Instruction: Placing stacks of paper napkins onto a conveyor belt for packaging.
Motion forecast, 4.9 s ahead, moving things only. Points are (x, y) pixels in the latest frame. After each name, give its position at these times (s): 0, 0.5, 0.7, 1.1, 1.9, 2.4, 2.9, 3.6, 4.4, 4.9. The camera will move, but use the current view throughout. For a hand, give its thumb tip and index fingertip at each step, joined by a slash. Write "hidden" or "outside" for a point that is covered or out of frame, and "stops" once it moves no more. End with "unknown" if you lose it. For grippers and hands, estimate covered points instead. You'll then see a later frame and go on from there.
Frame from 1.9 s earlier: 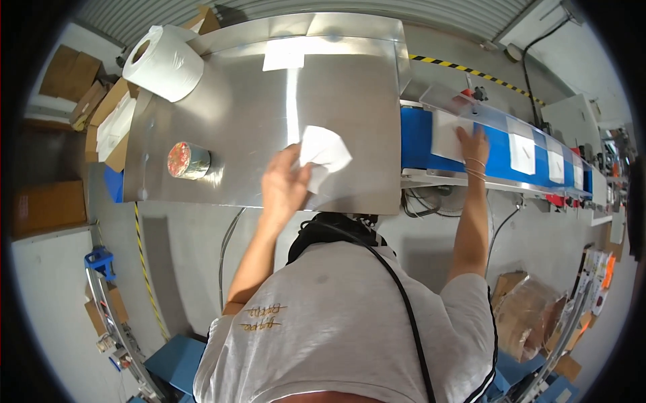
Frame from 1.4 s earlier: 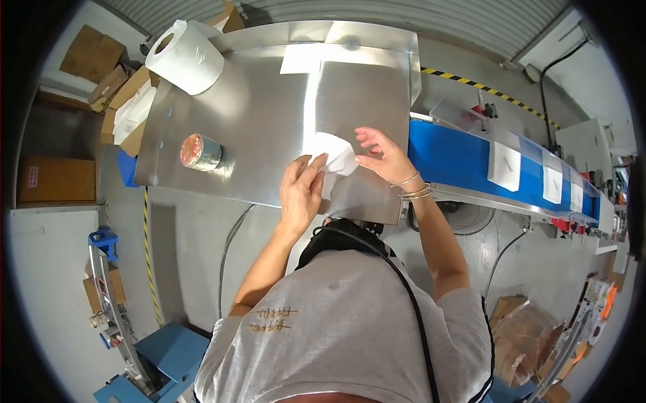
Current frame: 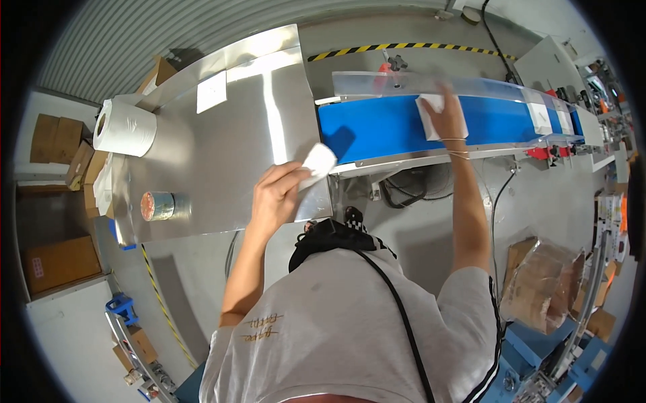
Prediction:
small white napkin stack: (442, 117) (525, 121) (525, 121) (525, 121) hidden hidden hidden hidden hidden hidden
small white napkin stack: (317, 164) (419, 152) (434, 148) (478, 118) (547, 182) hidden hidden hidden hidden hidden
left hand: (294, 183)/(306, 174) (345, 137)/(358, 130) (358, 130)/(363, 116) (342, 142)/(343, 126) (387, 233)/(395, 228) (384, 364)/(395, 363) (377, 402)/(394, 400) outside outside outside
right hand: (424, 100)/(436, 85) (386, 125)/(367, 128) (392, 131)/(383, 128) (471, 107)/(480, 103) (391, 257)/(407, 254) (345, 374)/(354, 370) outside outside outside outside

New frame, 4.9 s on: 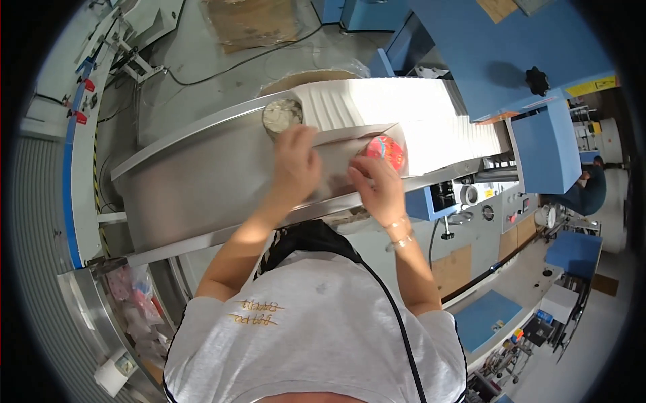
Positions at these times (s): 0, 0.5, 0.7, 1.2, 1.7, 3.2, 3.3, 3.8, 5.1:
metal can with whitish filling: (282, 117) (285, 120) (288, 119) (277, 194) stops
left hand: (316, 155)/(313, 125) (295, 140)/(278, 98) (297, 138)/(280, 95) (281, 154)/(281, 149) (317, 101)/(297, 103) (318, 106)/(297, 109) unknown
right hand: (352, 176)/(358, 165) (302, 137)/(301, 118) (309, 135)/(304, 115) (311, 137)/(305, 116) (438, 96)/(439, 94) (438, 92)/(441, 92) (438, 92)/(441, 91) (443, 87)/(442, 94) (426, 93)/(425, 93)

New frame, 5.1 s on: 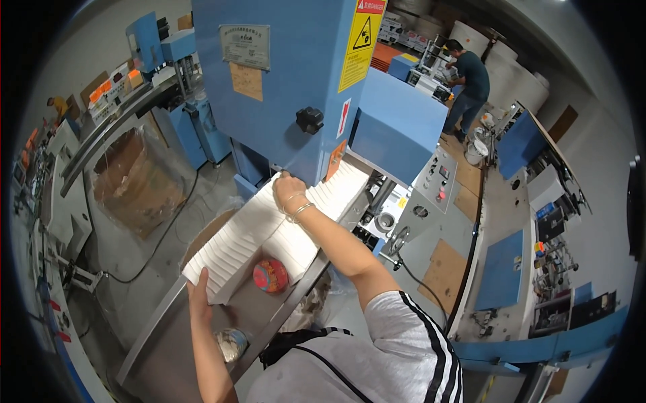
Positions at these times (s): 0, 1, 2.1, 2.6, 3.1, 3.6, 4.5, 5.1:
long row of white napkins: (235, 240) (240, 241) (234, 243) (233, 244) (217, 259) (179, 324) (168, 366) (194, 353)
left hand: (203, 269)/(196, 265) (206, 270)/(200, 270) (200, 270)/(193, 268) (206, 268)/(201, 265) (196, 277)/(192, 275) (157, 337)/(155, 326) (145, 378)/(143, 371) (180, 376)/(171, 370)
right hand: (280, 186)/(281, 186) (282, 191)/(280, 188) (257, 203)/(277, 197) (258, 209)/(275, 192) (239, 222)/(254, 206) (194, 293)/(209, 275) (179, 363)/(185, 336) (203, 327)/(208, 300)

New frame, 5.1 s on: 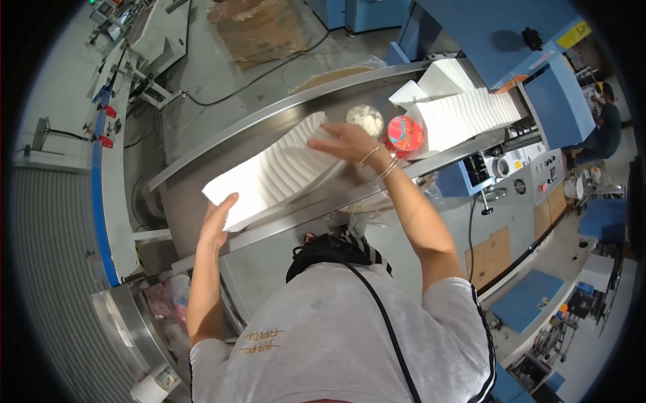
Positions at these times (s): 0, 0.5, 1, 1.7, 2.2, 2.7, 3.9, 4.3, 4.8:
long row of white napkins: (273, 175) (296, 176) (308, 174) (318, 173) (321, 174) (318, 172) (317, 170) stops
metal can with whitish filling: (363, 122) (363, 122) (356, 106) (371, 104) (371, 104) (371, 104) (371, 104) (362, 100) (412, 83)
loose white napkin: (407, 95) (407, 95) (407, 95) (407, 88) (409, 91) (423, 83) (426, 85) (426, 81) hidden
left hand: (236, 195)/(224, 188) (250, 195)/(235, 189) (254, 195)/(240, 187) (265, 193)/(246, 185) stops
right hand: (310, 149)/(325, 129) (345, 167)/(363, 142) (351, 115)/(360, 94) (398, 103)/(399, 98) (393, 117)/(395, 109) (433, 91)/(432, 89) (445, 88)/(440, 83) (351, 106)/(369, 91) (390, 77)/(406, 78)

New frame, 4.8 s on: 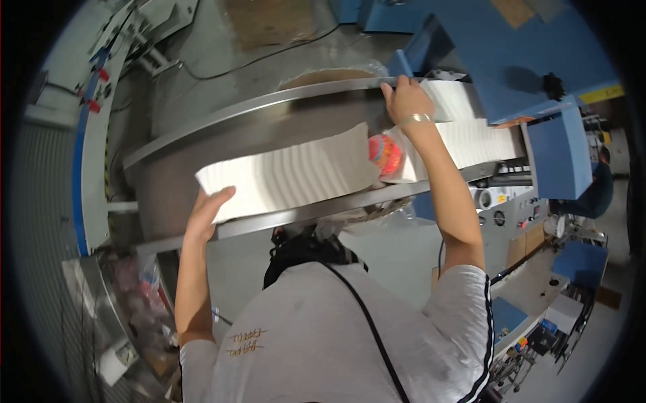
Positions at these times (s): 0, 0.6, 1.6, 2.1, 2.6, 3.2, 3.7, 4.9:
long row of white napkins: (288, 175) (263, 179) (207, 186) (95, 242) (117, 312) (115, 323) (121, 332) (121, 332)
small white napkin stack: hidden hidden hidden hidden hidden hidden (57, 301) (35, 253)
left hand: (231, 191)/(218, 179) (210, 192)/(199, 176) (167, 206)/(177, 194) (95, 265)/(93, 255) (111, 340)/(122, 340) (91, 287)/(87, 300) (97, 294)/(90, 292) (98, 297)/(92, 296)
right hand: (381, 90)/(399, 93) (305, 176)/(326, 158) (231, 197)/(247, 172) (111, 214)/(108, 192) (97, 302)/(97, 298) (89, 286)/(92, 284) (94, 279)/(90, 283) (95, 282)/(92, 286)

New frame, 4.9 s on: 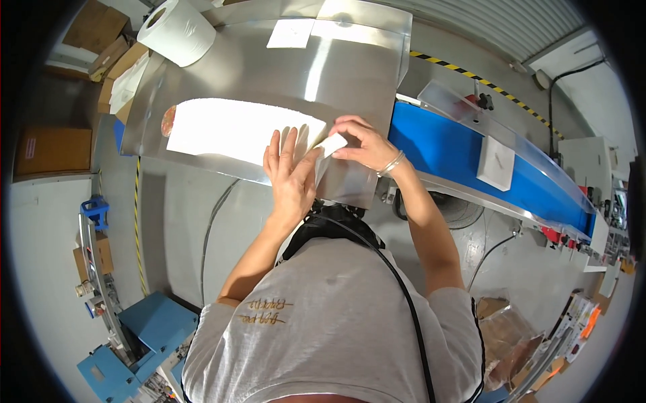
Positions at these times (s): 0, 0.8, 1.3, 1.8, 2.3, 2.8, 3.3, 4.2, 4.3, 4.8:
small white napkin stack: (331, 146) (549, 189) (549, 189) (549, 189) (549, 189) (549, 189) hidden hidden hidden hidden
small white napkin stack: hidden (303, 140) (540, 184) (540, 184) (540, 184) (540, 184) (540, 184) hidden hidden hidden
small white napkin stack: hidden hidden (314, 133) (409, 129) (569, 207) (569, 207) (569, 207) (569, 207) (569, 207) hidden
small white napkin stack: hidden hidden hidden hidden (270, 134) (545, 191) stops
small white napkin stack: hidden hidden hidden hidden hidden (291, 128) (319, 136) (490, 162) stops
left hand: (307, 164)/(314, 146) (304, 160)/(304, 140) (293, 158)/(297, 143) (282, 154)/(282, 137) (280, 153)/(277, 134) (276, 151)/(278, 136) (271, 149)/(262, 129) (275, 156)/(273, 136) (276, 158)/(273, 137) (272, 161)/(276, 141)
right hand: (340, 153)/(337, 128) (329, 147)/(325, 122) (404, 133)/(416, 110) (424, 129)/(440, 123) (328, 137)/(330, 121) (374, 127)/(384, 105) (344, 129)/(345, 124) (310, 134)/(309, 127) (312, 130)/(312, 125) (305, 136)/(304, 119)

